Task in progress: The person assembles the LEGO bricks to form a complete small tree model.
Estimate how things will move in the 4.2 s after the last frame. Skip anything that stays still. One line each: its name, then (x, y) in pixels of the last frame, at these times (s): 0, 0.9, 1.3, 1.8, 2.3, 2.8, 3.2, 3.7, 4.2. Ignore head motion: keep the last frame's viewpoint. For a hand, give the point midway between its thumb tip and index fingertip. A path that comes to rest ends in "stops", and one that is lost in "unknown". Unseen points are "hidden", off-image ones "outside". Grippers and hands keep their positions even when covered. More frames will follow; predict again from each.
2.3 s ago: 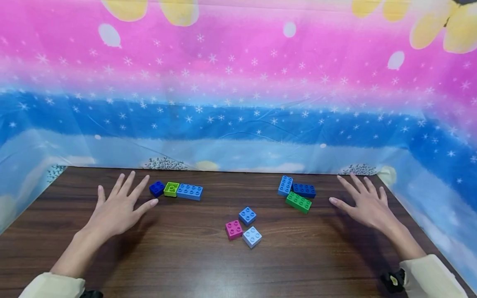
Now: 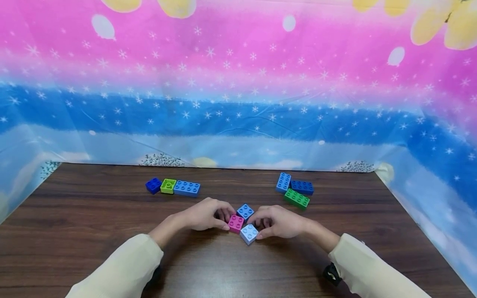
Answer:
pale blue square brick: (249, 233) (245, 217) (238, 217) stops
right hand: (246, 227) (243, 213) (236, 213) (235, 213) (234, 214) (235, 215) (235, 216) (237, 212) (241, 206)

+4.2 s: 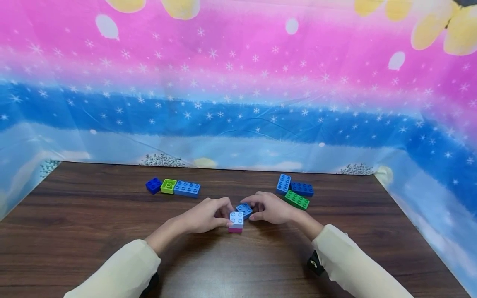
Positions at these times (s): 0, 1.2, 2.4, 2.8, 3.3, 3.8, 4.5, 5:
medium blue square brick: (244, 210) (238, 214) (236, 215) stops
long green brick: (297, 199) (297, 199) (297, 199) (297, 199) (295, 202) (287, 197) (251, 209) (251, 209)
right hand: (241, 207) (235, 209) (233, 211) (269, 191) (288, 195) (278, 192) (243, 206) (243, 207)

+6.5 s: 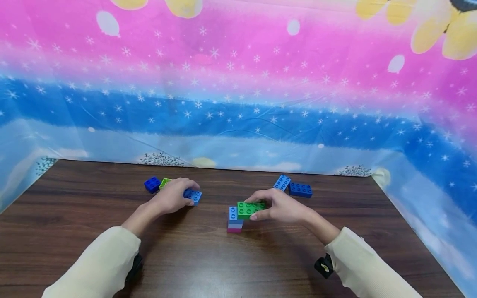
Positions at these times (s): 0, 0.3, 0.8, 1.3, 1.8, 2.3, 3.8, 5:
long light blue brick: (189, 195) (197, 199) (218, 205) (222, 207) stops
long navy blue brick: (300, 190) (300, 190) (300, 190) (300, 190) (300, 190) (300, 190) (300, 192) (257, 198)
left hand: (195, 193) (204, 196) (225, 200) (226, 203) (226, 205) stops
right hand: (242, 208) (242, 207) (242, 207) (242, 208) (242, 208) (242, 207) (291, 189) (249, 195)

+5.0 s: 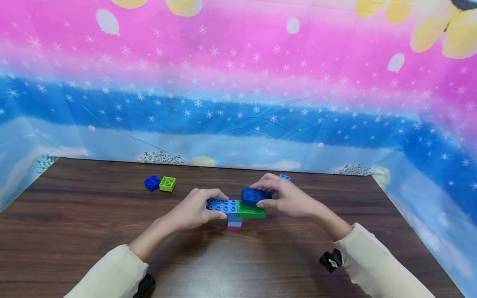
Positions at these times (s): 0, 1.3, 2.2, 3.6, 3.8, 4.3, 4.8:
long navy blue brick: (256, 197) (245, 202) stops
left hand: (225, 205) (225, 205) (230, 198) (231, 199) (230, 199) (193, 179) (173, 183)
right hand: (248, 194) (237, 200) (243, 197) (248, 199) stops

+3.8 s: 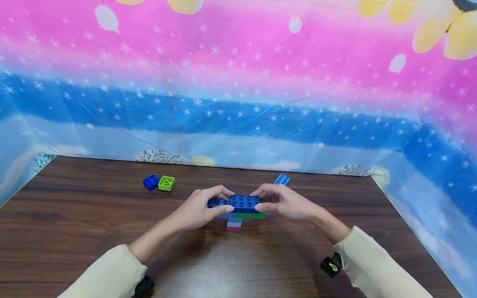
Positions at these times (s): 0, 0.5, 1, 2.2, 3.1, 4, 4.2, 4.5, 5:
lime green square brick: (166, 183) (166, 184) (166, 184) (220, 195) (223, 202) stops
left hand: (230, 199) (193, 179) (172, 182) (213, 191) (218, 198) stops
right hand: (249, 199) (248, 200) (248, 200) (248, 200) (248, 200) (247, 200) (248, 200) (248, 199) (271, 179)

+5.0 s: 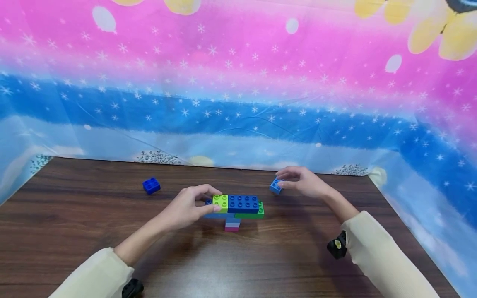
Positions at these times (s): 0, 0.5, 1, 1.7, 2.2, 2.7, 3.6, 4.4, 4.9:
long light blue brick: (277, 185) (279, 184) (277, 187) (275, 190) (279, 186) (256, 186) (236, 197) stops
right hand: (270, 179) (275, 182) (273, 184) (273, 187) (277, 184) (258, 186) (238, 193) stops

